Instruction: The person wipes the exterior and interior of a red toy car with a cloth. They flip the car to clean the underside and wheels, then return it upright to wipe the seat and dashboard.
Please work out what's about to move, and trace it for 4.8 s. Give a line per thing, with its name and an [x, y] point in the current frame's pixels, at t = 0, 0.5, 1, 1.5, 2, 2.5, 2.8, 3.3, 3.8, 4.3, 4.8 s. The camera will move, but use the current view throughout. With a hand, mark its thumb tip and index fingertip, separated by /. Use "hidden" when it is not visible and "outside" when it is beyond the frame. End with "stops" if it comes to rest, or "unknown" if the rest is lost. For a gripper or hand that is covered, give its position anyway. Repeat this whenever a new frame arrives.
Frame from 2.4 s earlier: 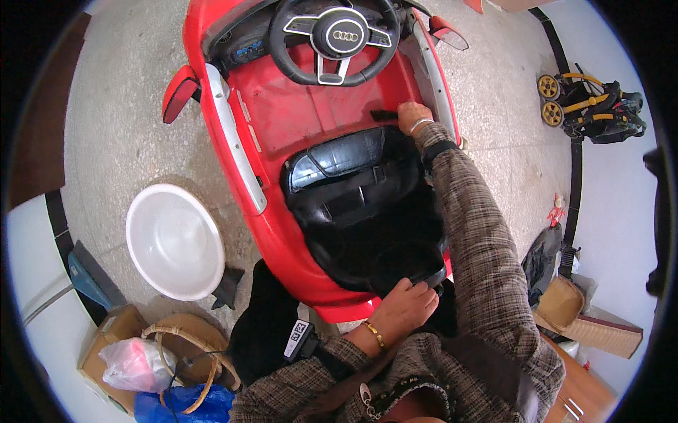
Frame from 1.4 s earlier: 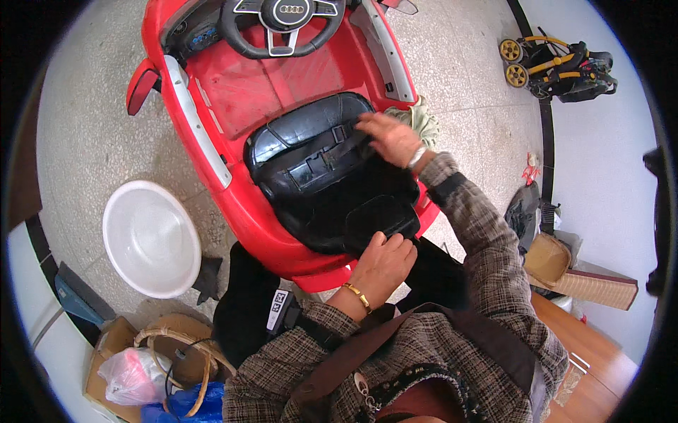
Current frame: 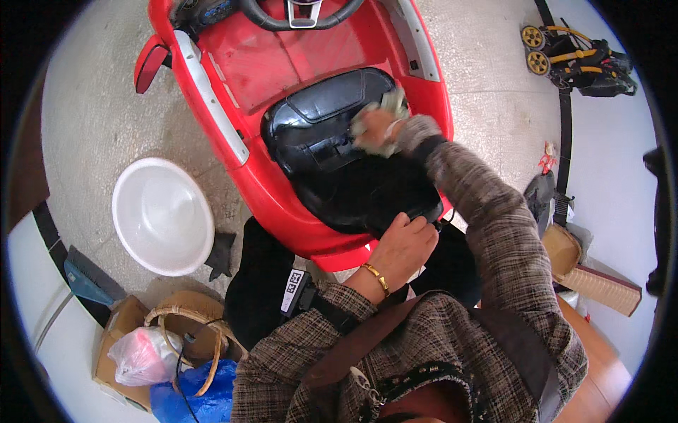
pale green cloth: [381, 118] [365, 108] [358, 132] [387, 50] [408, 103] [452, 113] [428, 66] [434, 69] [423, 61] [404, 44] [400, 59]
right hand: [362, 138]/[364, 116] [354, 101]/[363, 76] [338, 143]/[342, 124] [384, 66]/[383, 59] [395, 106]/[397, 100] [448, 97]/[458, 79] [411, 53]/[427, 41] [416, 59]/[430, 55] [410, 48]/[424, 40] [374, 45]/[378, 40] [383, 70]/[386, 72]

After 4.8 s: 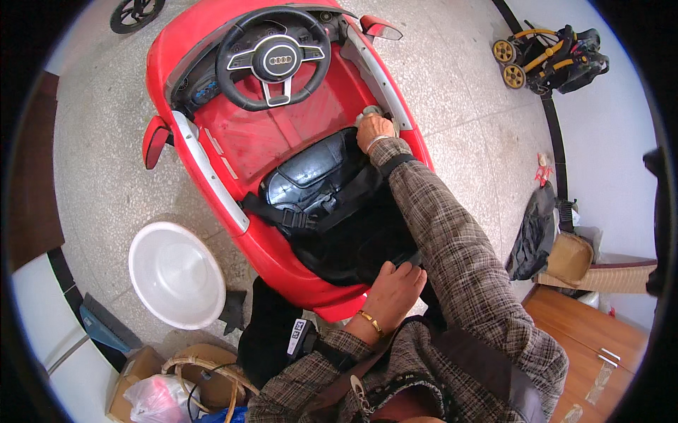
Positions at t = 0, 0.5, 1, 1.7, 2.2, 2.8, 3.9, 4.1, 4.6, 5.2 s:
pale green cloth: [372, 116] [370, 116] [350, 86] [346, 82] [329, 68] [349, 92] [470, 239] [471, 236] [494, 234] [487, 236]
left hand: [412, 288]/[420, 273] [410, 291]/[410, 289] [408, 286]/[411, 285] [402, 294]/[418, 293] [395, 296]/[412, 299] [401, 294]/[398, 298] [402, 284]/[417, 263] [403, 282]/[423, 256] [391, 261]/[412, 231] [379, 249]/[405, 219]
right hand: [363, 125]/[367, 126] [362, 123]/[368, 122] [338, 88]/[350, 86] [339, 92]/[349, 78] [329, 80]/[330, 66] [337, 101]/[352, 88] [500, 227]/[488, 219] [500, 224]/[487, 217] [519, 229]/[508, 224] [511, 234]/[500, 229]

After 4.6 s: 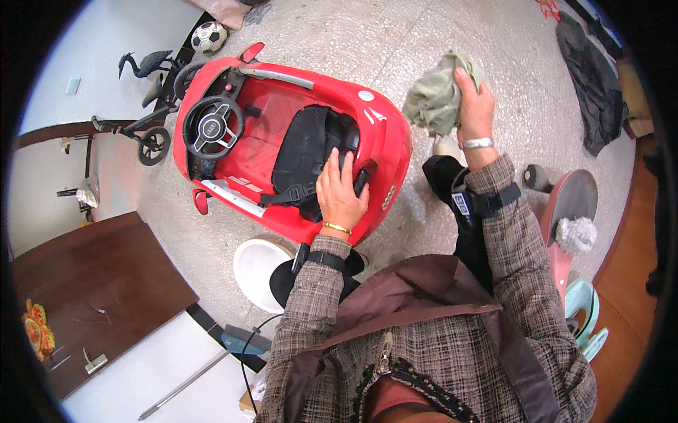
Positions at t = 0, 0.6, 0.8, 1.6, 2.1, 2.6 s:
pale green cloth: [439, 97] [454, 104] [457, 108] [410, 139] [388, 168] [390, 128]
left hand: [364, 187]/[348, 154] [349, 182]/[338, 148] [346, 181]/[338, 148] [341, 180]/[331, 147] [342, 189]/[331, 154] unknown
right hand: [458, 69]/[452, 74] [477, 81]/[470, 85] [479, 84]/[472, 90] [419, 126]/[422, 130] [384, 167]/[398, 156] [381, 126]/[388, 109]

